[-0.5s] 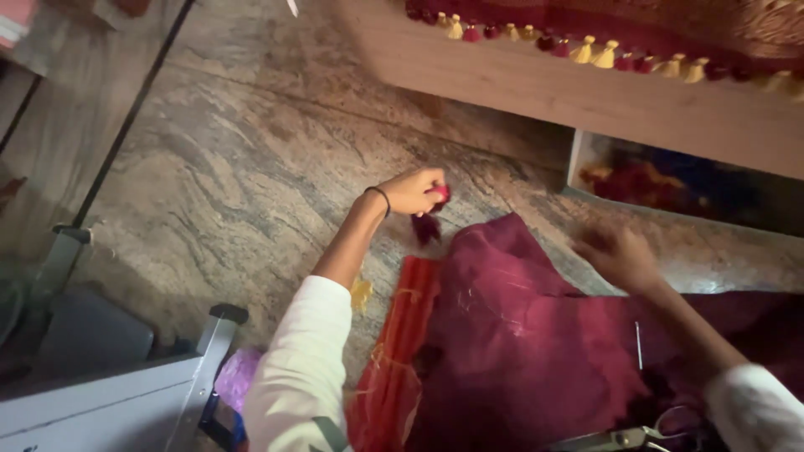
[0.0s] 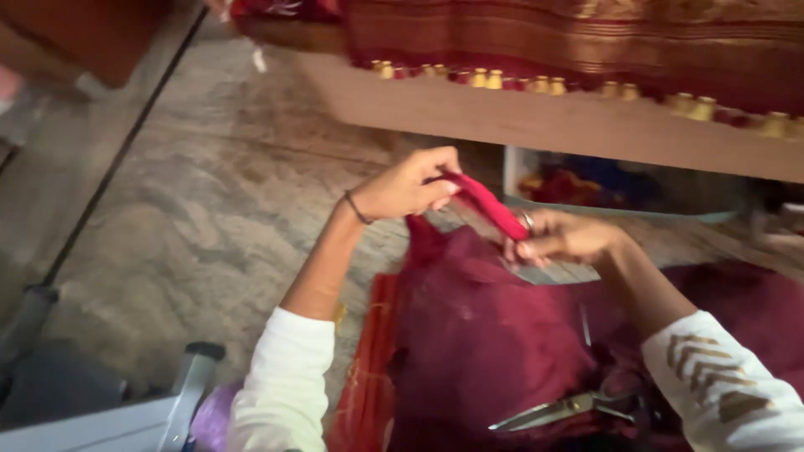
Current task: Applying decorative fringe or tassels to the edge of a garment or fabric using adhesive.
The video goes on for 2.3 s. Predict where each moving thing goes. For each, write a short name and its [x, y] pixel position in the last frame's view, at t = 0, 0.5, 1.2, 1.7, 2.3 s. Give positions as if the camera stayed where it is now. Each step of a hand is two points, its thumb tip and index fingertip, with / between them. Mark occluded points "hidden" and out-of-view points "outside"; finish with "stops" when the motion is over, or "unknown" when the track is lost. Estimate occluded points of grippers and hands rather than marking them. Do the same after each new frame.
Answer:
red silk thread bundle: [472, 195] [575, 234] [642, 264] [684, 252] [684, 252]
small maroon thread tassel: hidden outside outside [803, 248] [784, 222]
left hand: [456, 189]/[453, 185] [517, 210]/[517, 212] [553, 261]/[551, 253] [641, 242]/[648, 238] [704, 252]/[706, 244]
right hand: [516, 247]/[509, 252] [666, 252]/[656, 261] [756, 300]/[774, 310] [777, 243]/[772, 229] [741, 222]/[737, 221]

